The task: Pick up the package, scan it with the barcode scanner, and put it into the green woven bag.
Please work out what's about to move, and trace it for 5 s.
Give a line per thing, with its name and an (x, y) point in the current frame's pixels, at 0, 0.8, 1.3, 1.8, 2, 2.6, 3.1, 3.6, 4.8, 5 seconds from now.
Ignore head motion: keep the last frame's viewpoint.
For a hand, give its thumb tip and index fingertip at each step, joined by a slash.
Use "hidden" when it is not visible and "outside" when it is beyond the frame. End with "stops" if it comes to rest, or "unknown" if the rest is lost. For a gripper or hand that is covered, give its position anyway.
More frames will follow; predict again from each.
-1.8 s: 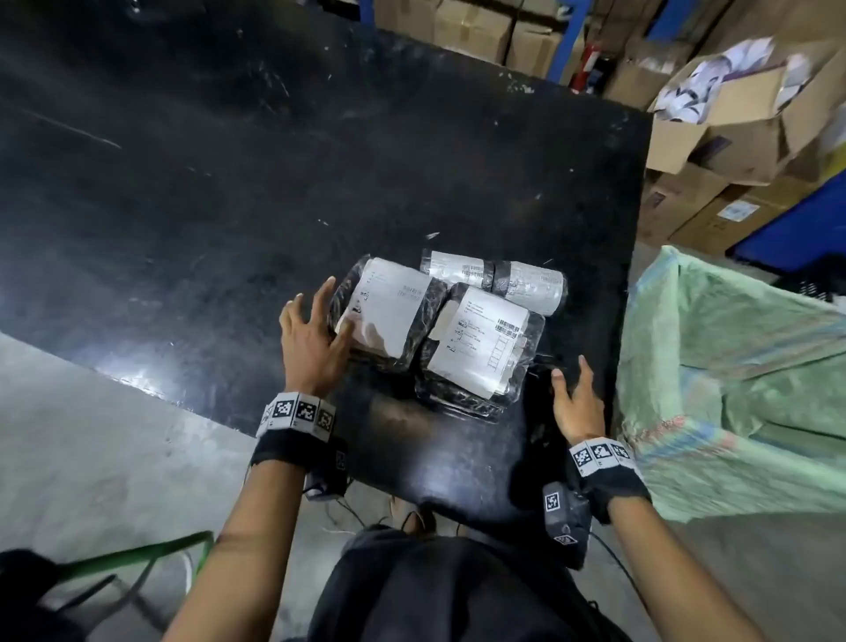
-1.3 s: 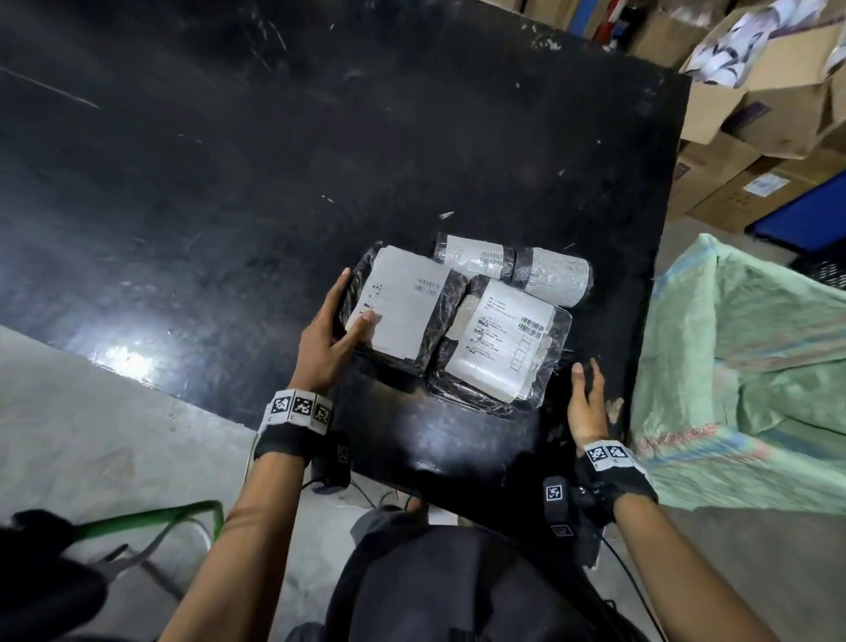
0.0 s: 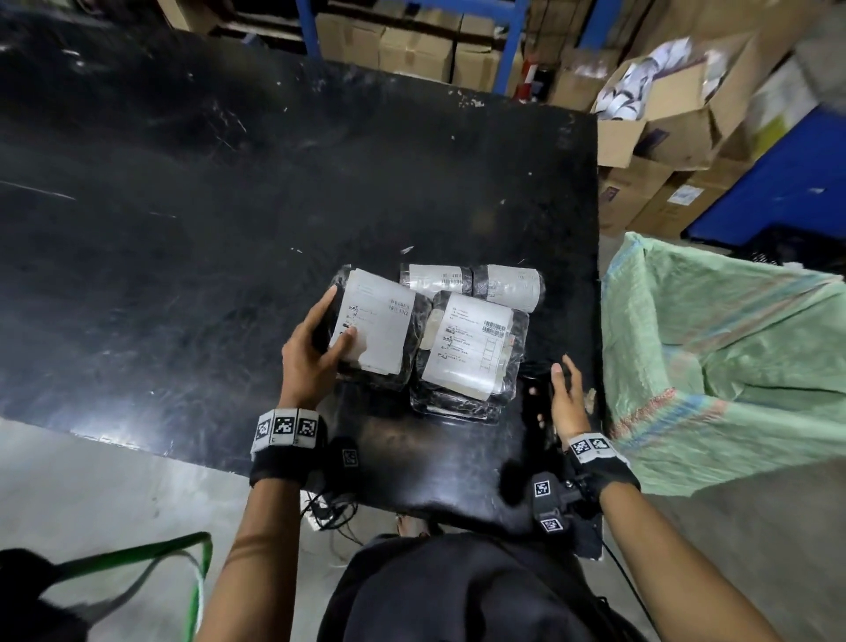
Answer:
black wrapped package with white label: (375, 324) (467, 201) (551, 221) (550, 224) (541, 229) (500, 271) (482, 306) (512, 302) (702, 314) (686, 334)
black handheld barcode scanner: (539, 387) (635, 246) (647, 243) (637, 238) (627, 241) (601, 328) (540, 378) (551, 386) (542, 379) (542, 379)
left hand: (354, 328)/(332, 290) (442, 217)/(400, 172) (528, 239)/(493, 189) (527, 243)/(494, 192) (521, 249)/(489, 198) (478, 285)/(447, 237) (463, 319)/(430, 278) (499, 315)/(465, 274) (686, 298)/(647, 278) (664, 319)/(639, 285)
right hand: (559, 366)/(563, 355) (697, 233)/(694, 184) (726, 224)/(722, 173) (710, 216)/(706, 174) (700, 221)/(696, 176) (643, 321)/(653, 298) (563, 367)/(576, 357) (582, 368)/(600, 349) (747, 313)/(750, 295) (723, 321)/(723, 310)

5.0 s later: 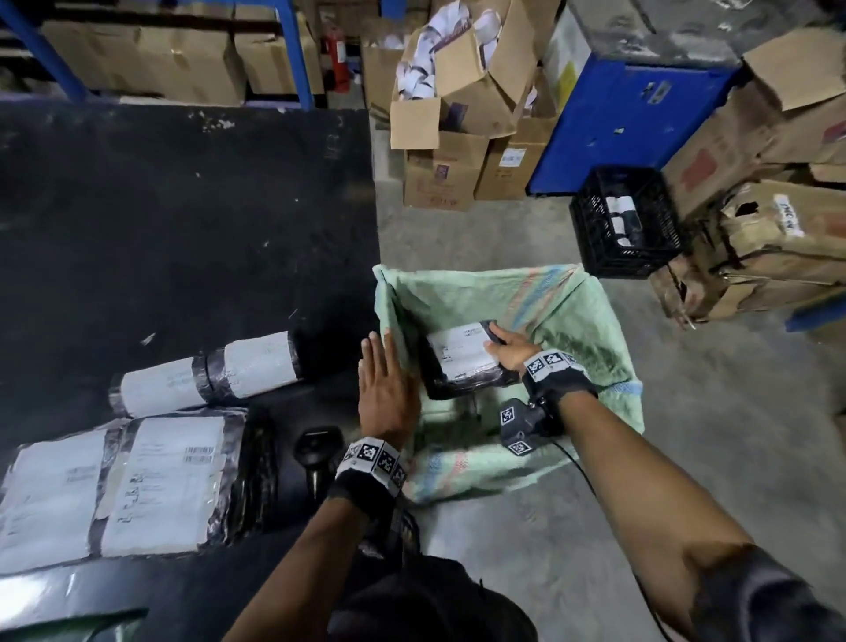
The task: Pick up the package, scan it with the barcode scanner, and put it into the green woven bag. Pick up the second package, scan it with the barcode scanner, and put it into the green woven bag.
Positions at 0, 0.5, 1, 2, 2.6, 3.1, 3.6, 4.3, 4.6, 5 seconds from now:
black wrapped package with white label: (464, 355) (440, 366) (436, 371) (441, 381) stops
black wrapped package with white label: (168, 483) (168, 483) (168, 483) (168, 483) (168, 483) (160, 494) (165, 493) (170, 471) (168, 413) (180, 400)
black handheld barcode scanner: (317, 458) (317, 458) (317, 458) (317, 458) (317, 458) (315, 463) (321, 462) (319, 449) (255, 451) (185, 446)
left hand: (407, 370)/(381, 334) (395, 391)/(385, 336) (397, 387)/(384, 334) (253, 424)/(243, 392) (108, 521)/(100, 462) (136, 526)/(104, 461) (155, 514)/(113, 447) (155, 498)/(126, 426) (169, 442)/(108, 383) (182, 433)/(116, 371)
right hand: (485, 340)/(491, 322) (460, 370)/(464, 346) (450, 380)/(456, 355) (362, 394)/(366, 370) (276, 485)/(333, 435) (283, 485)/(326, 439) (297, 486)/(326, 438) (294, 479)/(330, 427) (213, 502)/(261, 430) (132, 509)/(169, 425)

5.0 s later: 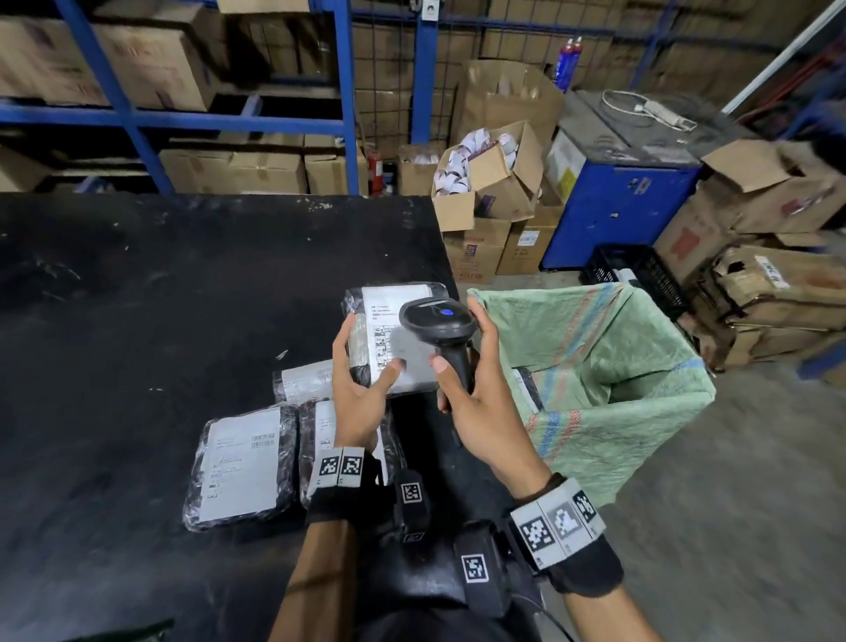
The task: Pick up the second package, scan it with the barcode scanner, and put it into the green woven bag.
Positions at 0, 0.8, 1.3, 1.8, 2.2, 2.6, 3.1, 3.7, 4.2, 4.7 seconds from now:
black wrapped package with white label: (399, 338) (386, 348) (344, 378) (347, 396) (403, 377) (505, 343) (570, 337) (576, 374) (560, 384) (565, 382)
black handheld barcode scanner: (443, 339) (443, 349) (459, 437) (433, 437) (434, 445) stops
left hand: (402, 361)/(358, 316) (388, 373)/(344, 327) (348, 403)/(298, 365) (347, 424)/(296, 384) (398, 402)/(358, 359) (503, 363)/(466, 319) (548, 331)/(511, 308) (512, 382)/(491, 332) (507, 378)/(483, 339) (517, 371)/(486, 335)
right hand: (439, 356)/(470, 296) (438, 366)/(471, 310) (453, 454)/(475, 407) (428, 443)/(448, 410) (476, 406)/(486, 376) (535, 343)/(550, 310) (591, 325)/(591, 300) (588, 367)/(589, 340) (576, 377)/(580, 356) (577, 373)/(585, 366)

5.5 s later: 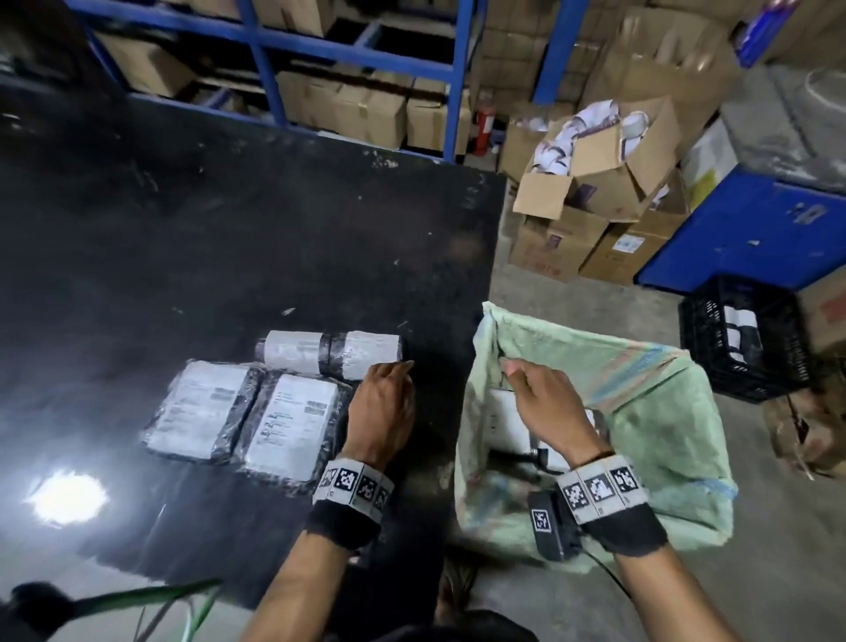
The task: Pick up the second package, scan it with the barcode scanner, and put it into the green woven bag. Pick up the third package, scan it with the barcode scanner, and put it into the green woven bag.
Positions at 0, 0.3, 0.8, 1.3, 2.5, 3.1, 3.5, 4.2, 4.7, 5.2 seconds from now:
black wrapped package with white label: (201, 409) (201, 409) (201, 409) (204, 410) (169, 370) (308, 307) (321, 313) (298, 336) (257, 370) (268, 388)
black handheld barcode scanner: (385, 453) (385, 453) (385, 453) (384, 448) (368, 401) (327, 346) (321, 333) (356, 381) (376, 452) (384, 438)
left hand: (404, 375)/(410, 363) (251, 397)/(257, 382) (175, 431)/(146, 395) (188, 423)/(164, 381) (146, 392)/(104, 347) (287, 326)/(245, 277) (301, 329)/(261, 279) (282, 350)/(241, 304) (239, 388)/(204, 347) (247, 407)/(214, 367)
right hand: (517, 370)/(499, 371) (403, 412)/(395, 399) (377, 447)/(411, 426) (374, 443)/(401, 424) (359, 417)/(388, 376) (315, 363)/(357, 309) (301, 347)/(340, 294) (342, 395)/(378, 348) (368, 453)/(395, 428) (370, 437)/(403, 421)

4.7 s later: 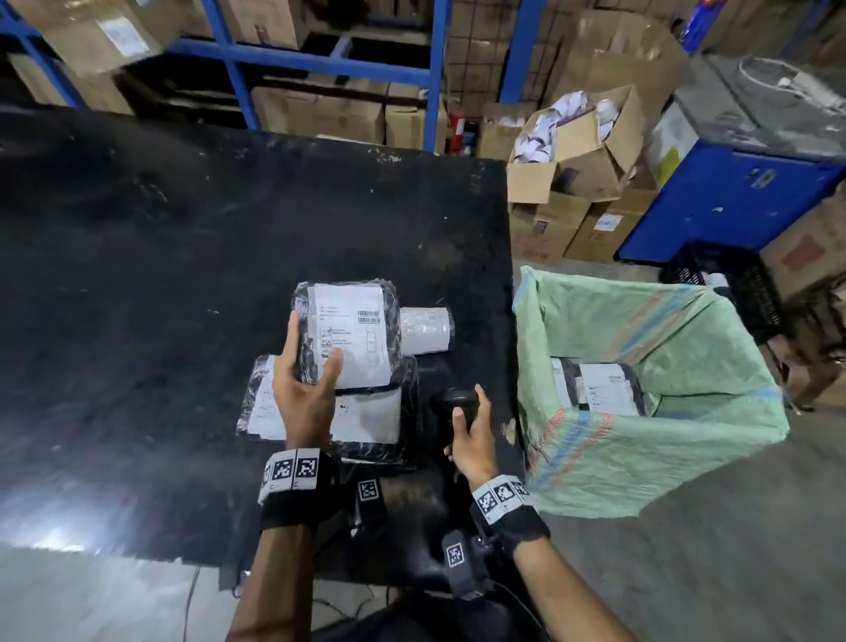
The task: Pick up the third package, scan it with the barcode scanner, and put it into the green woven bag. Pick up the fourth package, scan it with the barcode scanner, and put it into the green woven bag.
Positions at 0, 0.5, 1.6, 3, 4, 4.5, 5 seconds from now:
black wrapped package with white label: (348, 335) (359, 351) (616, 325) (554, 373) stops
black wrapped package with white label: (366, 413) (366, 413) (366, 413) (366, 413) (366, 413) (366, 413) (371, 395)
left hand: (338, 352)/(298, 315) (349, 367)/(308, 335) (584, 327)/(565, 309) (551, 367)/(535, 318) (351, 402)/(331, 370) (349, 414)/(319, 382) (359, 416)/(330, 380)
right hand: (457, 405)/(474, 382) (449, 395)/(472, 381) (646, 330)/(657, 301) (577, 352)/(576, 356) (458, 400)/(465, 377) (436, 409)/(467, 378) (442, 411)/(470, 382)

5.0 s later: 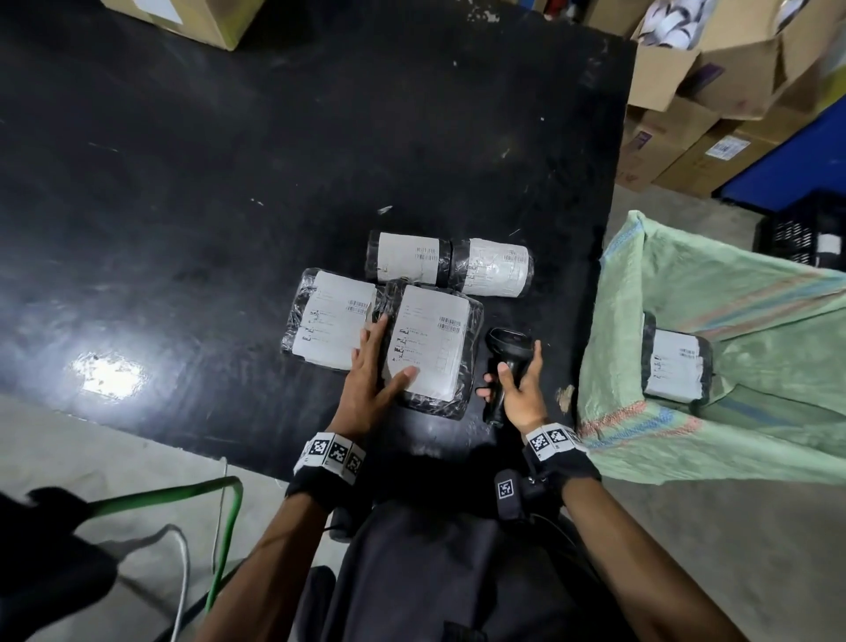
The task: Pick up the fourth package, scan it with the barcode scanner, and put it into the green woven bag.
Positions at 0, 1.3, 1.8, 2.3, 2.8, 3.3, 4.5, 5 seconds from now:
black wrapped package with white label: (430, 344) (444, 331) (494, 281) (522, 270) (515, 273) (463, 276) (637, 321) (749, 330)
black handheld barcode scanner: (506, 360) (534, 366) (609, 321) (589, 296) (590, 304) (554, 392) hidden (582, 379)
left hand: (414, 367)/(385, 317) (440, 354)/(398, 301) (487, 317)/(443, 249) (517, 306)/(474, 233) (521, 304)/(472, 230) (459, 314)/(411, 250) (627, 362)/(592, 281) (698, 333)/(661, 285)
right hand: (500, 368)/(537, 341) (538, 368)/(560, 341) (630, 339)/(670, 286) (606, 313)/(656, 255) (612, 321)/(654, 271) (565, 390)/(590, 361) (684, 344)/(711, 301) (805, 340)/(822, 305)

